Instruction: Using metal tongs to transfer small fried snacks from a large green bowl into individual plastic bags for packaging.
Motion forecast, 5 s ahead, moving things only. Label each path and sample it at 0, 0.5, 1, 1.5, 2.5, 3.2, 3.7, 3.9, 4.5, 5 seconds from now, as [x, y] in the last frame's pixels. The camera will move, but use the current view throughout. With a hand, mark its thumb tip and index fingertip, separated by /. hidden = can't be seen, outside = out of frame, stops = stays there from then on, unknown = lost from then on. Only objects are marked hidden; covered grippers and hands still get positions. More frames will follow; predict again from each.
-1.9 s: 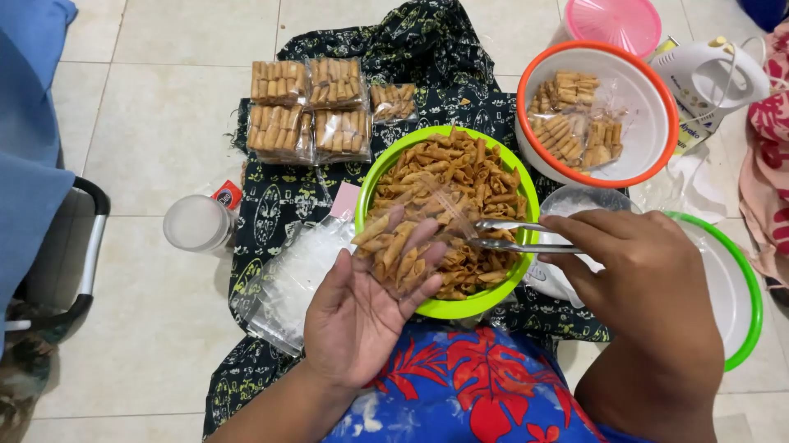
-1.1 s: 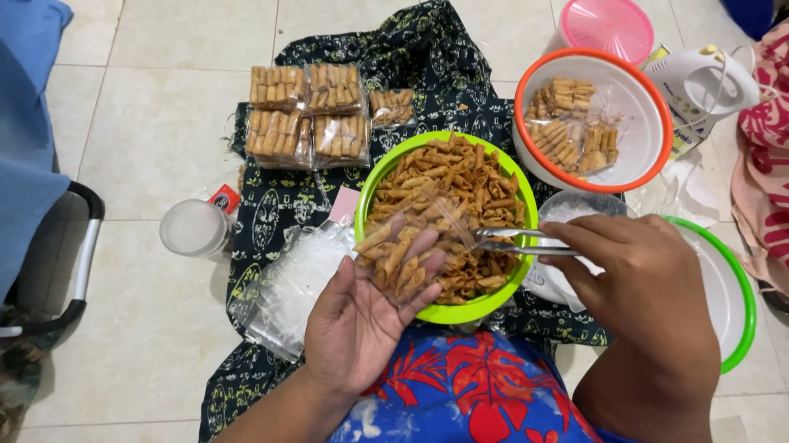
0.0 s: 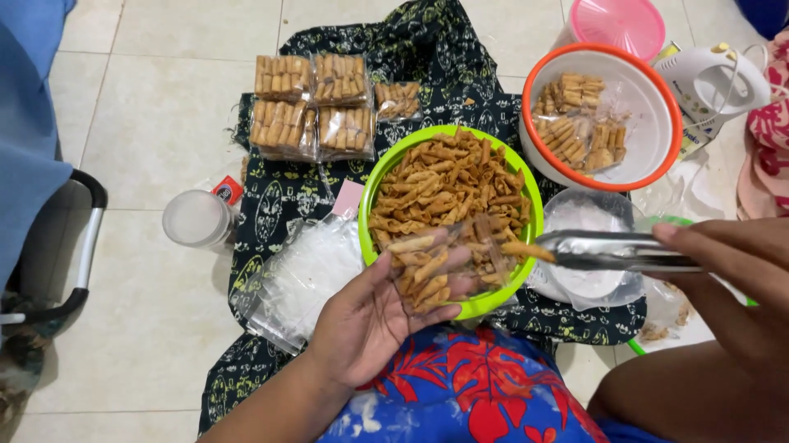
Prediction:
metal tongs: [623, 251] [585, 275] [572, 272] [552, 258] [588, 216] [558, 196] [536, 191] stops
clear plastic bag of fried snacks: [444, 265] [453, 274] [453, 273] [451, 273] [400, 244] [397, 240] [403, 243] [400, 248] stops
rolled fried snack piece: [526, 251] [490, 302] [475, 291] hidden hidden hidden hidden hidden hidden hidden
left hand: [386, 257]/[439, 238] [402, 250]/[455, 240] [410, 251]/[459, 231] [413, 253]/[460, 230] [351, 238]/[394, 204] [348, 244]/[385, 220] [360, 249]/[391, 224] [359, 253]/[390, 229] [353, 252]/[389, 225] [364, 258]/[387, 226]
right hand: [658, 269]/[659, 230] [631, 281]/[601, 253] [619, 285]/[588, 252] [601, 263]/[572, 232] [628, 250]/[633, 193] [584, 203]/[574, 171] [566, 192]/[546, 168] [571, 198]/[551, 169] stops

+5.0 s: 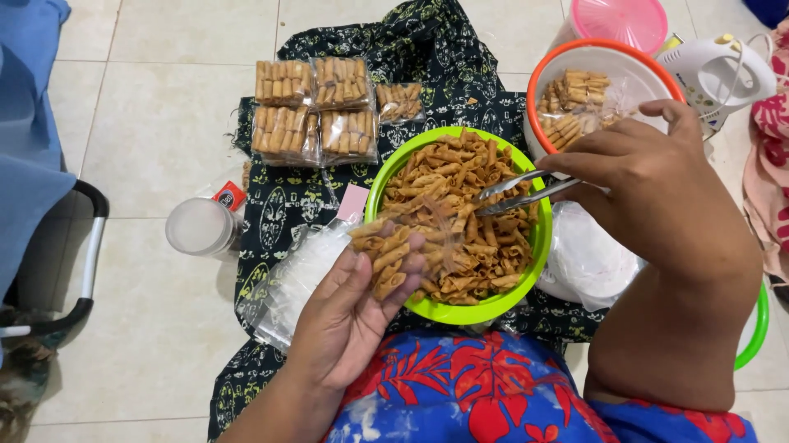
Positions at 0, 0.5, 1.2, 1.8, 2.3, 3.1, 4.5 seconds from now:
metal tongs: [536, 186] [535, 188] [556, 190] [556, 193] [545, 240] [554, 270] [580, 270]
clear plastic bag of fried snacks: [398, 250] [409, 250] [414, 249] [408, 247] [411, 256] [435, 273] [416, 256]
left hand: [365, 260]/[387, 227] [372, 263]/[400, 237] [362, 254]/[404, 228] [358, 254]/[397, 223] [368, 259]/[408, 229] [391, 264]/[436, 243] [362, 260]/[399, 222]
right hand: [576, 195]/[553, 165] [567, 197]/[553, 166] [586, 206]/[573, 172] [601, 195]/[582, 164] [592, 236]/[563, 210] [605, 271]/[572, 247] [601, 292]/[585, 258]

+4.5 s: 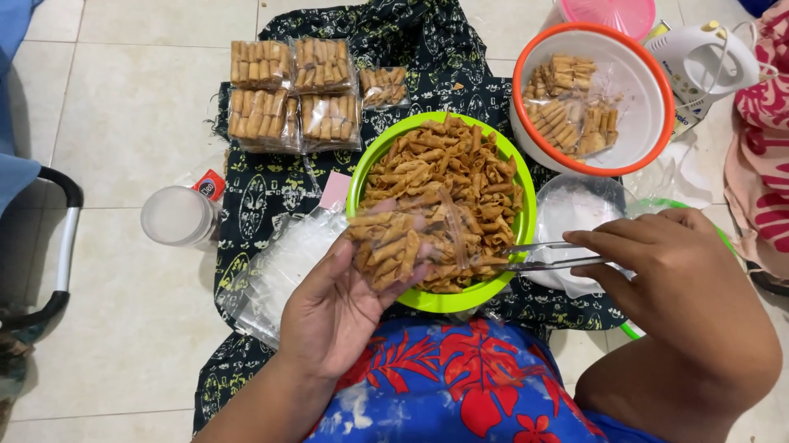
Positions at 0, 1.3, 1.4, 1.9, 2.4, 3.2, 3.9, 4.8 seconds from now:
metal tongs: [570, 255] [549, 233] [551, 232] [600, 212] [500, 224] [470, 230] [594, 189] [573, 192]
clear plastic bag of fried snacks: [404, 242] [409, 245] [410, 244] [419, 247] [430, 250] [433, 253] [382, 220] [408, 212]
rolled fried snack piece: hidden [487, 251] [488, 252] [527, 218] hidden hidden hidden hidden
left hand: [349, 248]/[387, 209] [354, 249]/[391, 209] [356, 249]/[394, 213] [368, 251]/[405, 213] [384, 259]/[421, 215] [381, 251]/[426, 217] [332, 233]/[369, 190] [372, 234]/[401, 197]
right hand: [590, 276]/[574, 242] [588, 231]/[563, 211] [590, 233]/[565, 211] [657, 229]/[656, 183] [574, 212]/[560, 191] [552, 231]/[538, 198] [584, 236]/[597, 165] [575, 238]/[607, 160]

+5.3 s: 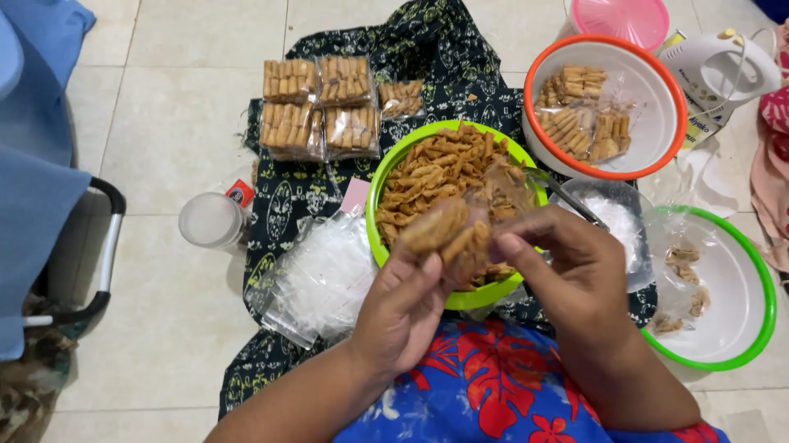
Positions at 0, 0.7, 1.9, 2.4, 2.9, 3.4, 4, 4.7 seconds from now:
clear plastic bag of fried snacks: [451, 234] [478, 255] [497, 300] [490, 298] [494, 298] [497, 257] [465, 271] [300, 135]
left hand: [443, 264]/[451, 208] [465, 278]/[487, 255] [446, 306]/[476, 294] [435, 296]/[464, 295] [443, 275]/[456, 275] [463, 284]/[465, 238] [456, 299]/[454, 232] [301, 157]/[282, 116]
right hand: [507, 250]/[500, 245] [530, 266]/[519, 241] [555, 307]/[535, 281] [549, 296]/[521, 286] [512, 309]/[514, 282] [528, 268]/[516, 212] [502, 286]/[491, 215] [535, 272]/[529, 223]

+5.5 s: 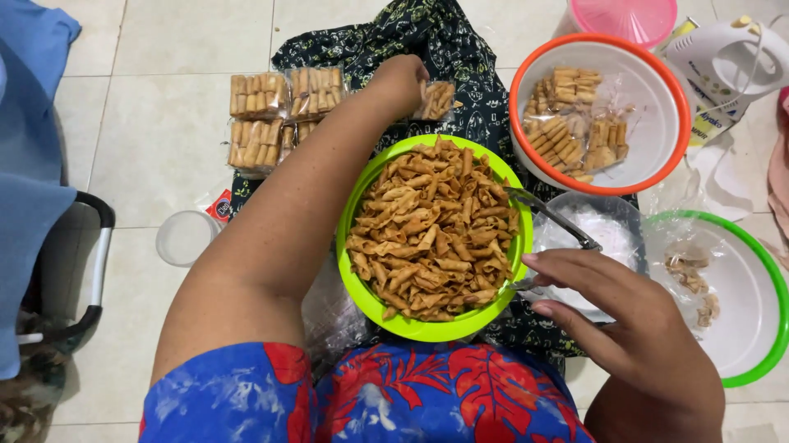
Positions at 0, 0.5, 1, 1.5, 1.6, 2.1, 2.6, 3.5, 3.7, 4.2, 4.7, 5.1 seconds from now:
small clear plastic bag: hidden hidden hidden hidden hidden [329, 251] [364, 276] [455, 303] [460, 303] [456, 293] [457, 285] [457, 285]
left hand: [414, 99]/[424, 84] [408, 51]/[431, 21] [392, 232]/[403, 201] [325, 245]/[324, 233] [328, 272]/[322, 249] [318, 235]/[318, 225] [339, 294]/[332, 275] [439, 304]/[438, 308] [440, 309]/[438, 303] [447, 312]/[438, 291] [438, 300]/[434, 288] [431, 316]/[435, 254]
right hand: [546, 318]/[534, 268] [633, 280]/[622, 225] [636, 242]/[642, 206] [632, 238]/[637, 208] [636, 233]/[642, 203] [601, 252]/[607, 211] [487, 311]/[527, 223] [491, 293]/[497, 247] [479, 320]/[500, 306] [463, 292]/[469, 286] [468, 317]/[471, 308] [490, 305]/[485, 295]

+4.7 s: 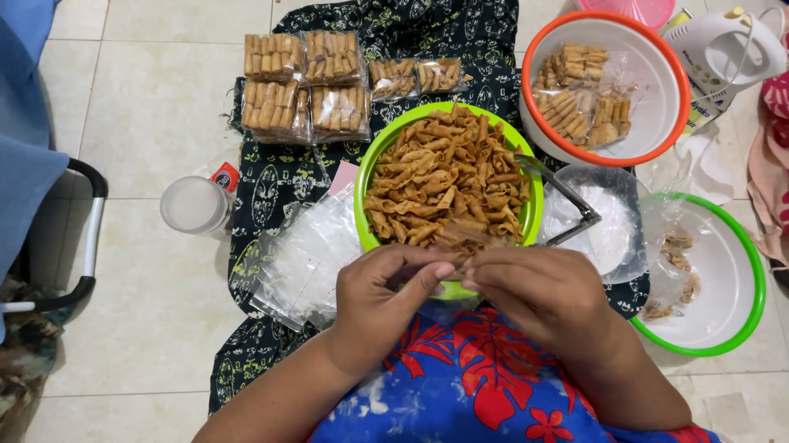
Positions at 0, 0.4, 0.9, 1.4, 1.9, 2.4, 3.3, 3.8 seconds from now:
metal tongs: [567, 207] [567, 207] [567, 207] [567, 207] [559, 214] [577, 215] [534, 236] [574, 243]
small clear plastic bag: [464, 256] [465, 255] [475, 278] [446, 250] [419, 239] [410, 239] [402, 235] [412, 239]
rolled fried snack piece: hidden hidden hidden hidden hidden hidden [476, 218] [509, 217]
left hand: [445, 271]/[442, 259] [439, 283]/[444, 224] [454, 302]/[480, 262] [401, 254]/[424, 253] [364, 245]/[392, 242] [355, 248]/[382, 243] [363, 253]/[383, 240] [369, 240]/[397, 232]
right hand: [474, 288]/[478, 278] [496, 276]/[491, 266] [490, 334]/[447, 305] [571, 250]/[586, 185] [564, 256]/[560, 180] [585, 260]/[583, 196] [559, 268]/[559, 227] [633, 279]/[624, 221]

